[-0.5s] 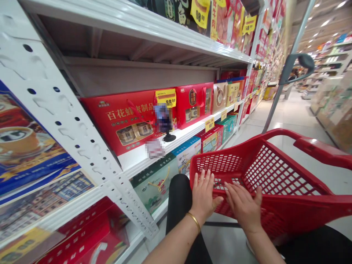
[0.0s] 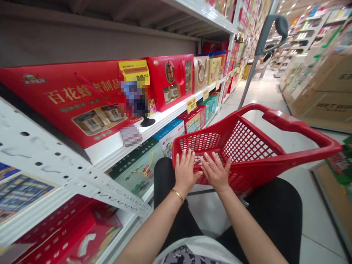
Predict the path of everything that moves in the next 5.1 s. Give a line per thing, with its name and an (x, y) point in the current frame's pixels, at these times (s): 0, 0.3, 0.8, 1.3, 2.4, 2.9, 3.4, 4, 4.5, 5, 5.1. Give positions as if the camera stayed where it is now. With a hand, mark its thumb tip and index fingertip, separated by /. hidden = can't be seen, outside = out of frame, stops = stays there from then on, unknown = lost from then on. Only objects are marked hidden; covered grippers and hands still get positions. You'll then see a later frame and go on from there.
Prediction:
red shopping cart: (228, 153) (228, 152) (227, 155) (227, 153) (225, 144) (220, 145) (225, 152) (228, 152) stops
left hand: (202, 171)/(194, 153) (202, 169)/(196, 154) (197, 168)/(197, 155) (198, 167)/(197, 155) (194, 165)/(196, 153) (194, 169)/(189, 152) (191, 167)/(187, 153) (186, 160)/(186, 150) stops
right hand: (203, 166)/(201, 158) (211, 166)/(210, 158) (200, 169)/(197, 165) (228, 164)/(237, 154) (216, 165)/(213, 156) (194, 163)/(190, 155) (198, 162)/(195, 153) (212, 159)/(211, 149) (223, 158)/(221, 148) (213, 158)/(210, 148) (226, 157)/(225, 147)

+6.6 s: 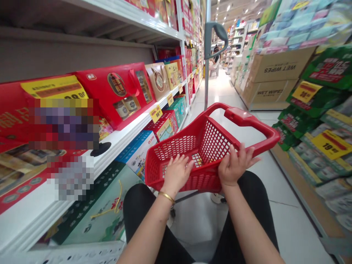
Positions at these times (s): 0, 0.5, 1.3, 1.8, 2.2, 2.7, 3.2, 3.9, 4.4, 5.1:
left hand: (190, 162)/(188, 157) (193, 164)/(189, 158) (190, 162)/(187, 155) (189, 164)/(189, 150) (190, 164)/(190, 150) (190, 162)/(190, 150) (191, 165)/(189, 152) stops
right hand: (226, 158)/(229, 146) (224, 161)/(225, 151) (198, 168)/(199, 159) (197, 168)/(196, 159) (212, 163)/(214, 153) (217, 162)/(220, 153) (216, 165)/(222, 156) (216, 168)/(228, 160) (221, 166)/(228, 156) (206, 170)/(212, 163)

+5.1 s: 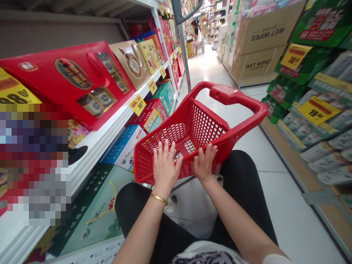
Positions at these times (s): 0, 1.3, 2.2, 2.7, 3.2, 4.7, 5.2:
red shopping cart: (189, 141) (183, 148) (180, 149) (181, 144) (180, 141) (161, 154) (156, 176)
left hand: (181, 157)/(175, 143) (180, 157)/(175, 143) (222, 156)/(206, 131) (185, 153)/(188, 138) (167, 157)/(180, 153) (147, 179)/(133, 154) (111, 226)/(104, 187)
right hand: (198, 158)/(201, 150) (232, 126)/(226, 113) (243, 125)/(239, 119) (223, 152)/(208, 134) (184, 155)/(163, 139) (150, 169)/(146, 150) (135, 190)/(133, 172)

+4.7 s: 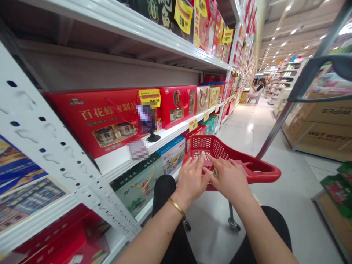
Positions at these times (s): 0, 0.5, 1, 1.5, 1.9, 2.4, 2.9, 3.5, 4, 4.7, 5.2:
red shopping cart: (223, 163) (222, 173) (226, 177) (221, 174) (215, 171) (213, 173) (213, 174) (212, 175) (212, 173) stops
left hand: (211, 172)/(206, 154) (192, 183)/(192, 162) (204, 189)/(198, 163) (204, 193)/(197, 168) (195, 187)/(190, 165) (196, 203)/(183, 162) (196, 199)/(187, 162) (195, 204)/(180, 160) (194, 203)/(181, 160) stops
right hand: (209, 169)/(208, 156) (201, 175)/(200, 164) (204, 184)/(200, 168) (227, 182)/(220, 169) (222, 179)/(216, 167) (206, 180)/(202, 166) (207, 181)/(206, 165) (216, 182)/(213, 168) (212, 183)/(209, 167) (218, 179)/(215, 166) (226, 180)/(222, 166)

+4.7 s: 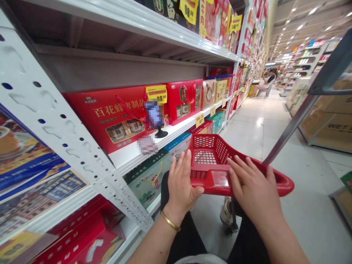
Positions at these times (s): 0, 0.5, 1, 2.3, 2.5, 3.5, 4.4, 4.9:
left hand: (205, 194)/(190, 153) (205, 194)/(190, 154) (205, 191)/(190, 153) (204, 182)/(193, 153) (203, 183)/(193, 154) (201, 179)/(191, 152) (200, 179)/(192, 152) (236, 185)/(219, 149)
right hand: (229, 172)/(225, 160) (237, 173)/(233, 160) (231, 175)/(226, 161) (227, 175)/(224, 160) (208, 175)/(204, 162) (209, 176)/(205, 163) (247, 174)/(244, 160) (246, 172)/(240, 159)

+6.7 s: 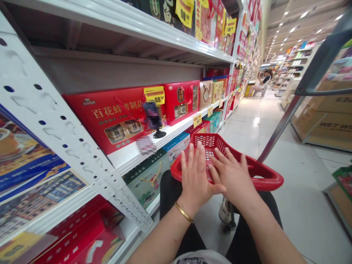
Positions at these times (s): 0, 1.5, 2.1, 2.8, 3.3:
left hand: (226, 188)/(201, 147) (220, 191)/(196, 147) (225, 188)/(199, 148) (215, 166)/(213, 147) (218, 172)/(217, 153)
right hand: (213, 165)/(210, 155) (225, 165)/(220, 156) (222, 178)/(216, 165) (218, 172)/(213, 161) (225, 174)/(220, 157)

